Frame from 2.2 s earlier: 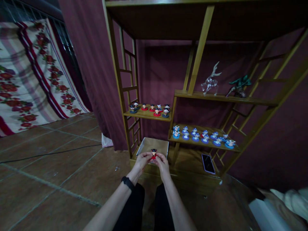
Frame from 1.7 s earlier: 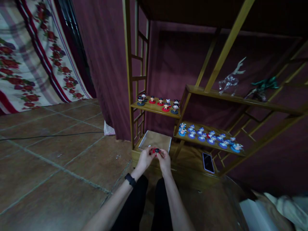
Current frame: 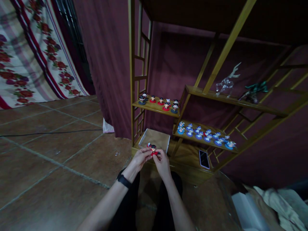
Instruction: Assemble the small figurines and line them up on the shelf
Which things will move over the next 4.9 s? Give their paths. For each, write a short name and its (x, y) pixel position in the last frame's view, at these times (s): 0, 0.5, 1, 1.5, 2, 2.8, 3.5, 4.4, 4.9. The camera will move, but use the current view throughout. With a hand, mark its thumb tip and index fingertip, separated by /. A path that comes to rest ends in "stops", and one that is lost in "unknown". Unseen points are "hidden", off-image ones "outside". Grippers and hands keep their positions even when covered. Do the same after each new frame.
black-haired figurine with red base: (154, 150) (156, 155) (157, 162) (160, 152) (162, 157) (163, 159) (157, 158) stops
left hand: (153, 152)/(153, 149) (155, 155)/(155, 150) (156, 159)/(156, 156) (160, 155)/(161, 149) (159, 163)/(162, 158) (158, 166)/(162, 161) (156, 160)/(157, 158) (156, 160)/(157, 157) (158, 161)/(160, 157)
right hand: (155, 155)/(155, 152) (159, 158)/(161, 151) (163, 163)/(161, 159) (163, 156)/(165, 151) (162, 160)/(163, 156) (161, 163)/(163, 158) (160, 161)/(160, 156) stops

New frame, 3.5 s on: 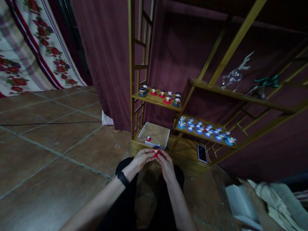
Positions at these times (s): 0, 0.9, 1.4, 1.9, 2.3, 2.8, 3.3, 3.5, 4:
black-haired figurine with red base: (156, 151) (156, 152) (158, 152) (158, 154) (159, 154) (159, 155) (161, 155) (162, 156) (161, 159)
left hand: (156, 154)/(157, 151) (156, 153)/(157, 151) (158, 155)/(159, 151) (159, 157)/(159, 150) (158, 157)/(158, 149) (156, 156)/(160, 150) (158, 157)/(162, 150) (158, 160)/(163, 151) (156, 162)/(162, 155)
right hand: (160, 155)/(160, 150) (159, 156)/(160, 151) (160, 156)/(160, 151) (159, 157)/(161, 151) (160, 157)/(162, 150) (162, 158)/(163, 152) (160, 158)/(163, 152) (161, 159)/(163, 153) (160, 163)/(162, 156)

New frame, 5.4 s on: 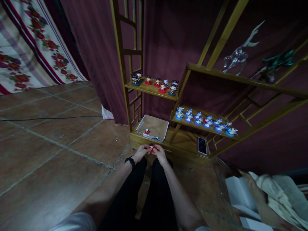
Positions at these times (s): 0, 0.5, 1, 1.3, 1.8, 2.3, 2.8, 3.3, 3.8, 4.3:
left hand: (153, 150)/(151, 150) (155, 148)/(153, 149) (155, 149)/(154, 149) (154, 149)/(154, 149) (149, 149)/(150, 144) (147, 151)/(151, 144) (147, 151)/(152, 145) (149, 148)/(151, 146) stops

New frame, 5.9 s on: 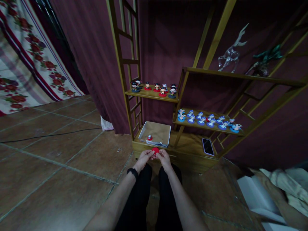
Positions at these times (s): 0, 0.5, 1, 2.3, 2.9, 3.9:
left hand: (156, 153)/(157, 155) (156, 153)/(156, 151) (157, 156)/(157, 149) (156, 157)/(157, 150) (153, 155)/(155, 149) (155, 157)/(159, 152)

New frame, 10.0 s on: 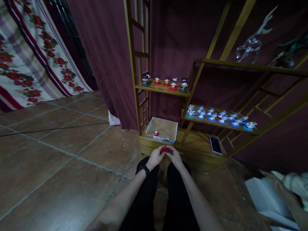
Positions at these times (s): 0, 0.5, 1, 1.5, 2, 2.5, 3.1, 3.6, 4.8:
left hand: (166, 153)/(167, 147) (164, 155)/(167, 147) (163, 153)/(168, 146) (164, 153)/(168, 146) (167, 151)/(167, 150) (166, 148)/(166, 149) (164, 148)/(163, 146) (162, 146)/(163, 145) (162, 146)/(164, 144)

